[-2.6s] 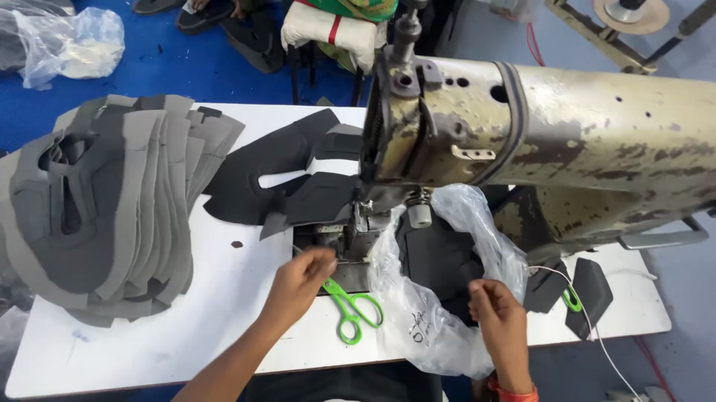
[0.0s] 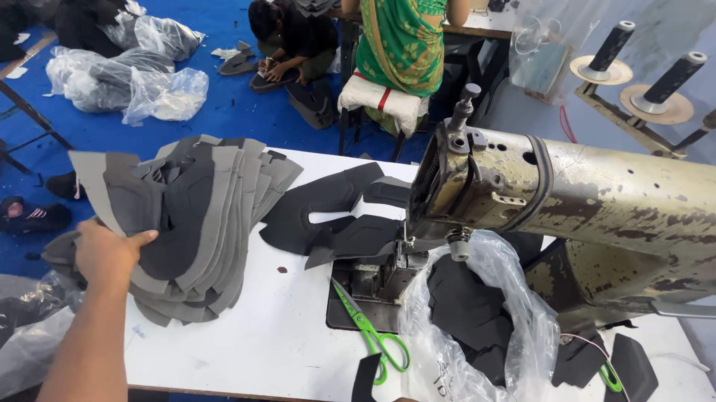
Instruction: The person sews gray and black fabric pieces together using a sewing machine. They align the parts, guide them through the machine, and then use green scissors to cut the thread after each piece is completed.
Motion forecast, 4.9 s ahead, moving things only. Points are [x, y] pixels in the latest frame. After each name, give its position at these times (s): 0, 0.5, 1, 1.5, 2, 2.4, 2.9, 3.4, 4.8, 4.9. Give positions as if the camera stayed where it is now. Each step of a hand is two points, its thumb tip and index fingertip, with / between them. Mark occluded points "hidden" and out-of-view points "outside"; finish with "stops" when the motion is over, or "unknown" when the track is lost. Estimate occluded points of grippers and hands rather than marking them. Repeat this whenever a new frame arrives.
gray and black shoe upper: [162, 218] [147, 219] [372, 350] [429, 345] [387, 348] [394, 351] [383, 344] [376, 341] [391, 341] [392, 341]
black fabric side panel: hidden hidden hidden [602, 366] [417, 352] [376, 332] [476, 263] [470, 273] [376, 315] [377, 315]
left hand: [155, 237]/[95, 234] [124, 230]/[107, 190] [308, 386]/[313, 340] [400, 352]/[399, 334] [350, 353]/[350, 328] [350, 341]/[358, 323] [333, 323]/[320, 291] [323, 315]/[309, 287] [341, 324]/[354, 310] [341, 325]/[355, 305]

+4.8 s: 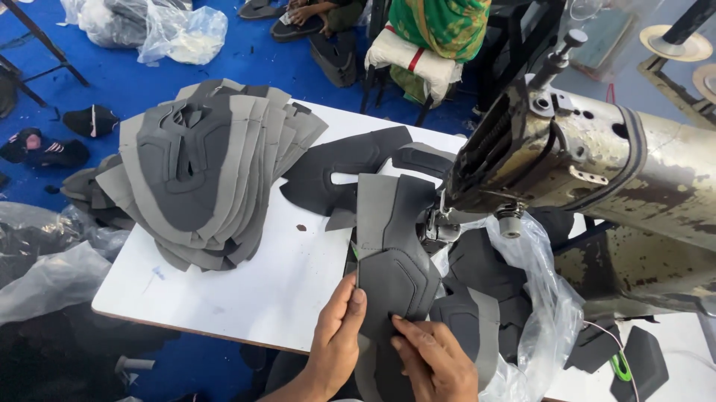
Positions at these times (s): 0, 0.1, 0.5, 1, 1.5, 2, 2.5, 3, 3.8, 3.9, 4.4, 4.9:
gray and black shoe upper: [414, 313] [416, 313] [420, 308] [423, 306] [411, 300] [398, 293] [400, 291] [400, 294] [417, 313] [420, 315] [427, 319] [435, 314]
black fabric side panel: [397, 285] [399, 285] [404, 283] [406, 285] [393, 277] [374, 258] [375, 256] [378, 259] [400, 313] [402, 318] [411, 328] [418, 334]
left hand: [362, 290]/[375, 277] [363, 291]/[377, 273] [373, 295]/[384, 273] [383, 302]/[388, 276] [374, 293]/[381, 271] [381, 305]/[377, 276] [385, 305]/[378, 276] [387, 305]/[380, 277] [387, 341]/[385, 314] [386, 328]/[375, 315] [392, 303]/[387, 308] [405, 293]/[386, 304]
right hand: [398, 344]/[397, 320] [398, 342]/[398, 319] [399, 339]/[400, 313] [397, 340]/[401, 314] [411, 328]/[423, 301] [432, 316]/[422, 286] [425, 321]/[413, 292] [426, 318]/[416, 299] [424, 360]/[433, 345] [426, 364]/[436, 352] [427, 377]/[437, 360] [432, 389]/[450, 368]

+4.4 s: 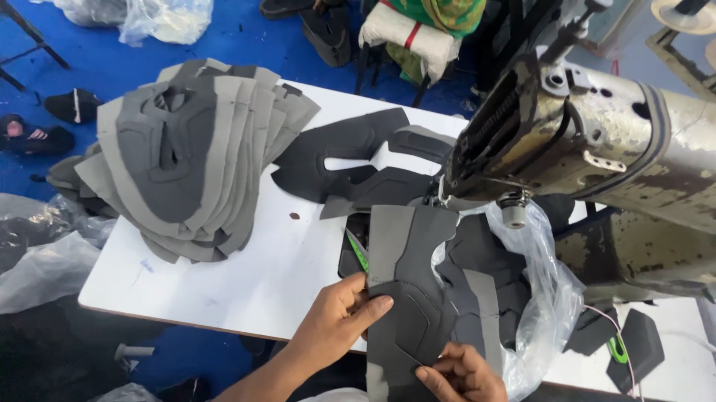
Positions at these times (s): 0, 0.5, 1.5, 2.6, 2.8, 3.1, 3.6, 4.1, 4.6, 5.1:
gray and black shoe upper: [425, 313] [434, 306] [438, 288] [439, 276] [448, 267] [448, 263] [448, 251] [446, 242] [448, 235] [447, 226]
black fabric side panel: [409, 322] [417, 326] [430, 277] [436, 247] [442, 242] [442, 238] [442, 226] [441, 221] [443, 219] [443, 215]
gray and black shoe upper with stitched panels: [356, 164] [356, 164] [356, 164] [356, 164] [356, 164] [356, 164] [356, 164] [354, 160] [366, 149] [378, 84]
left hand: [389, 300]/[384, 304] [403, 288]/[384, 299] [417, 242]/[414, 245] [426, 227]/[418, 213] [428, 217]/[418, 204] [424, 235]/[413, 214] [425, 218]/[419, 204] [402, 205]/[406, 200] [408, 169]/[424, 174] [407, 103]/[408, 99]
right hand: [427, 368]/[437, 352] [432, 379]/[449, 358] [441, 325]/[466, 291] [447, 293]/[482, 245] [453, 279]/[482, 236] [451, 269]/[479, 232] [454, 251]/[481, 215] [456, 239]/[475, 211] [456, 240]/[464, 224] [456, 239]/[467, 231]

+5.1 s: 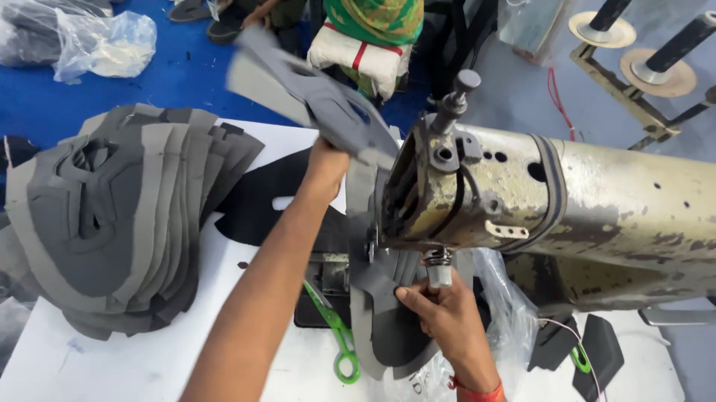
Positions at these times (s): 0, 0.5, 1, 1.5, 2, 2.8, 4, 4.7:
gray and black shoe upper: [394, 279] [391, 302] [390, 318] [392, 314] [390, 311] [351, 312] [349, 315] [350, 318]
black fabric side panel: [389, 268] [385, 274] [380, 286] [386, 282] [383, 279] [380, 283] stops
gray and black shoe upper with stitched panels: [313, 134] [286, 235] stops
left hand: [350, 145]/[351, 141] [384, 293]/[367, 263] [381, 307]/[363, 260] [373, 296]/[371, 274] [366, 289]/[361, 274] [358, 274]/[378, 250] [359, 309]/[356, 259] [357, 304]/[362, 256]
right hand: [403, 294]/[416, 282] [401, 299]/[415, 275] [416, 298]/[413, 278] [402, 306]/[417, 279] [400, 301]/[408, 305] [374, 301]/[388, 292] [380, 301]/[401, 303] [390, 311]/[396, 292]

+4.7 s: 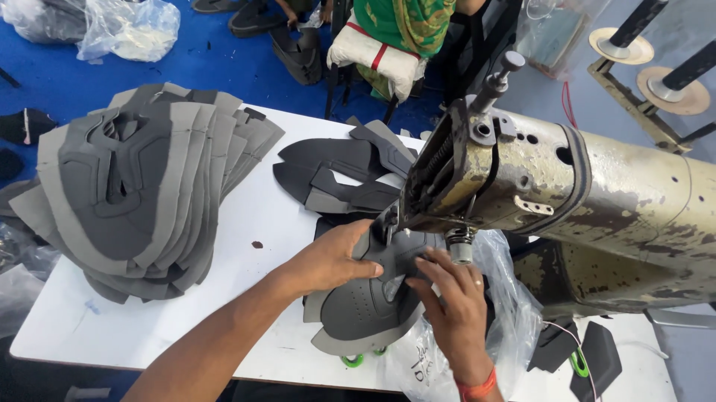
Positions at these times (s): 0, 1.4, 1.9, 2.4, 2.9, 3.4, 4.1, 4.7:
gray and black shoe upper: [375, 285] [380, 253] [395, 267] [389, 248] [391, 247] stops
black fabric side panel: [403, 252] [389, 203] [388, 200] [374, 193] [361, 197] [362, 196] [358, 197] [361, 209]
green scissors: [354, 357] [354, 357] [354, 357] [354, 357] [354, 357] [354, 357] [353, 325] [350, 327]
left hand: [384, 271]/[388, 228] [382, 231]/[399, 204] [385, 224]/[409, 197] [378, 233]/[379, 208] [377, 241]/[366, 213] [377, 238]/[363, 216] [377, 241]/[357, 223] [344, 213]/[329, 188]
right hand: [414, 281]/[422, 262] [377, 326]/[340, 329] [388, 288]/[390, 282] [431, 268]/[433, 260] [425, 268]/[442, 242] [428, 263]/[443, 239] [352, 346]/[365, 321] [358, 369]/[370, 373]

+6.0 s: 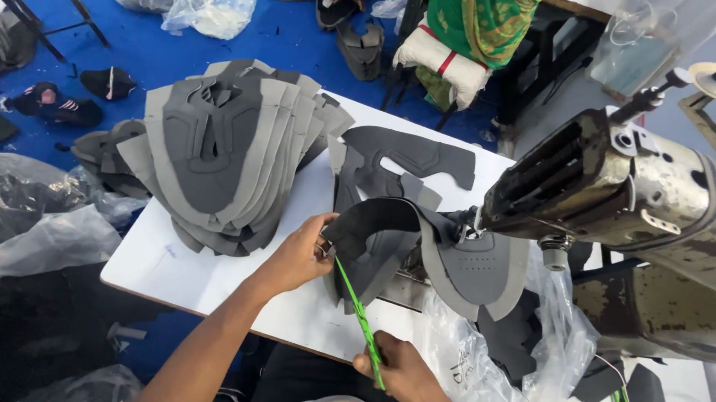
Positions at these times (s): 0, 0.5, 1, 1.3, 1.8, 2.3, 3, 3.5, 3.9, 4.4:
gray and black shoe upper: [442, 251] [446, 240] [446, 240] [446, 240] [425, 232] [425, 222] [405, 185] [414, 192] [423, 193] [423, 193]
black fabric side panel: [375, 220] [412, 196] [412, 196] [412, 196] [392, 222] [396, 206] [395, 203] [400, 213] [408, 212] [408, 212]
gray and black shoe upper with stitched panels: [375, 195] [380, 195] [375, 106] [373, 45] stops
green scissors: [360, 313] [353, 299] [379, 294] [386, 282] [388, 293] stops
black fabric side panel: hidden hidden hidden hidden hidden hidden [521, 276] [521, 276] [550, 299] [513, 310]
left hand: [332, 262]/[337, 217] [334, 265]/[333, 236] [358, 158]/[351, 146] [402, 193]/[394, 247] [441, 241]/[444, 254] [439, 230]/[440, 243] [438, 220]/[440, 213] [421, 239]/[414, 248] [356, 260]/[360, 250] [207, 161]/[168, 176]
right hand: [353, 355]/[373, 365] [346, 344]/[353, 351] [373, 332]/[399, 335] [410, 323]/[406, 293] [506, 257]/[518, 247] [504, 249]/[515, 238] [510, 232]/[507, 235] [519, 317]/[521, 310] [506, 348]/[524, 328] [534, 356]/[542, 359]

